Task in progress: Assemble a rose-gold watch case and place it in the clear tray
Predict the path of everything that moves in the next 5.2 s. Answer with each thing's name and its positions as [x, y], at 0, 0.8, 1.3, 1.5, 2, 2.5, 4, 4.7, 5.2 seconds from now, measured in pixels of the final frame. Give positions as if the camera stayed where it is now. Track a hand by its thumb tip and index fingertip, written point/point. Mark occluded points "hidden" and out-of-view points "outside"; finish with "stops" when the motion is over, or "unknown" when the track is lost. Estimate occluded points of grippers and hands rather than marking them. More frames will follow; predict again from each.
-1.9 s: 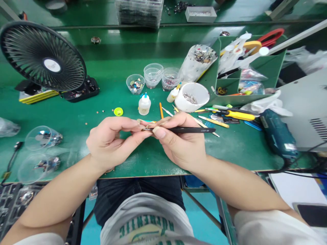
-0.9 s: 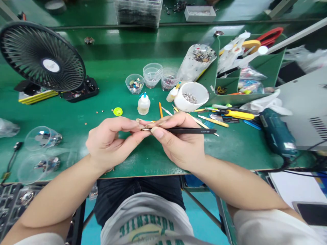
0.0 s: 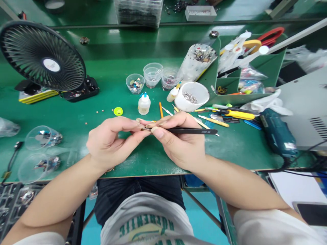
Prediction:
black tweezers: [181, 131] [181, 131] [181, 131] [181, 131] [181, 130] [181, 130] [181, 134] [183, 138] [184, 140]
right hand: [153, 131]/[165, 129] [154, 132]/[167, 129] [152, 132]/[164, 129] [153, 132]/[166, 130] [153, 132]/[165, 129] [153, 131]/[166, 128] [153, 134]/[167, 133] [153, 137]/[165, 138] [153, 140]/[165, 140]

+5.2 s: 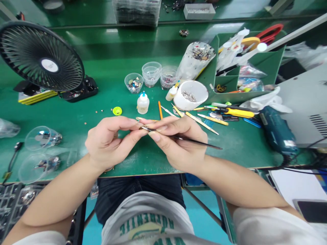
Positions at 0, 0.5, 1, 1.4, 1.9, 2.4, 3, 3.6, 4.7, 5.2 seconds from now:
black tweezers: [182, 138] [183, 139] [185, 140] [185, 135] [183, 135] [182, 135] [180, 130] [179, 130] [181, 131] [183, 133]
left hand: [141, 132]/[134, 123] [140, 133]/[133, 125] [141, 133]/[133, 125] [141, 134]/[133, 125] [142, 134]/[133, 126] [143, 134]/[134, 125] [142, 133]/[137, 127] [141, 133]/[138, 128] [141, 133]/[136, 126] [142, 133]/[135, 125]
right hand: [151, 138]/[162, 138] [150, 138]/[163, 136] [151, 139]/[164, 139] [153, 137]/[167, 134] [153, 135]/[165, 135] [152, 135]/[164, 134] [152, 130]/[164, 128] [152, 131]/[164, 127] [152, 131]/[164, 128] [153, 133]/[166, 132]

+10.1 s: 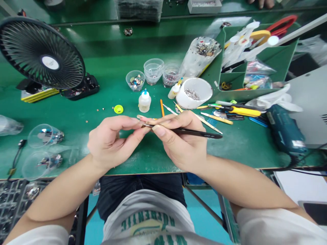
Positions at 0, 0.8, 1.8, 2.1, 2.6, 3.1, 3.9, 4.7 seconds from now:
black tweezers: [183, 131] [194, 128] [194, 131] [189, 134] [201, 127] [194, 118] [193, 125] [192, 125]
tiny metal watch part: hidden hidden hidden hidden [134, 91] [147, 126] [148, 128] [148, 129]
left hand: [144, 130]/[135, 122] [145, 130]/[147, 122] [85, 122]/[84, 122] [83, 120]/[82, 122] [131, 97]/[128, 94] [149, 130]/[146, 125] [152, 136]/[146, 132] [153, 138]/[146, 131]
right hand: [155, 131]/[169, 128] [162, 126]/[177, 124] [158, 129]/[170, 125] [154, 131]/[165, 131] [166, 122]/[181, 118] [168, 118]/[179, 115] [162, 129]/[177, 126] [162, 131]/[176, 127]

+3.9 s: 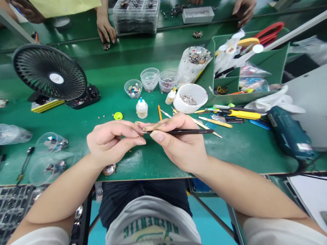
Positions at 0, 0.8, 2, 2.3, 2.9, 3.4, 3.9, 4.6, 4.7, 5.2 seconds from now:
left hand: [146, 142]/[139, 138] [147, 144]/[139, 137] [146, 142]/[143, 131] [145, 142]/[144, 132] [146, 142]/[144, 131] [145, 141]/[143, 131] [145, 141]/[144, 130] stops

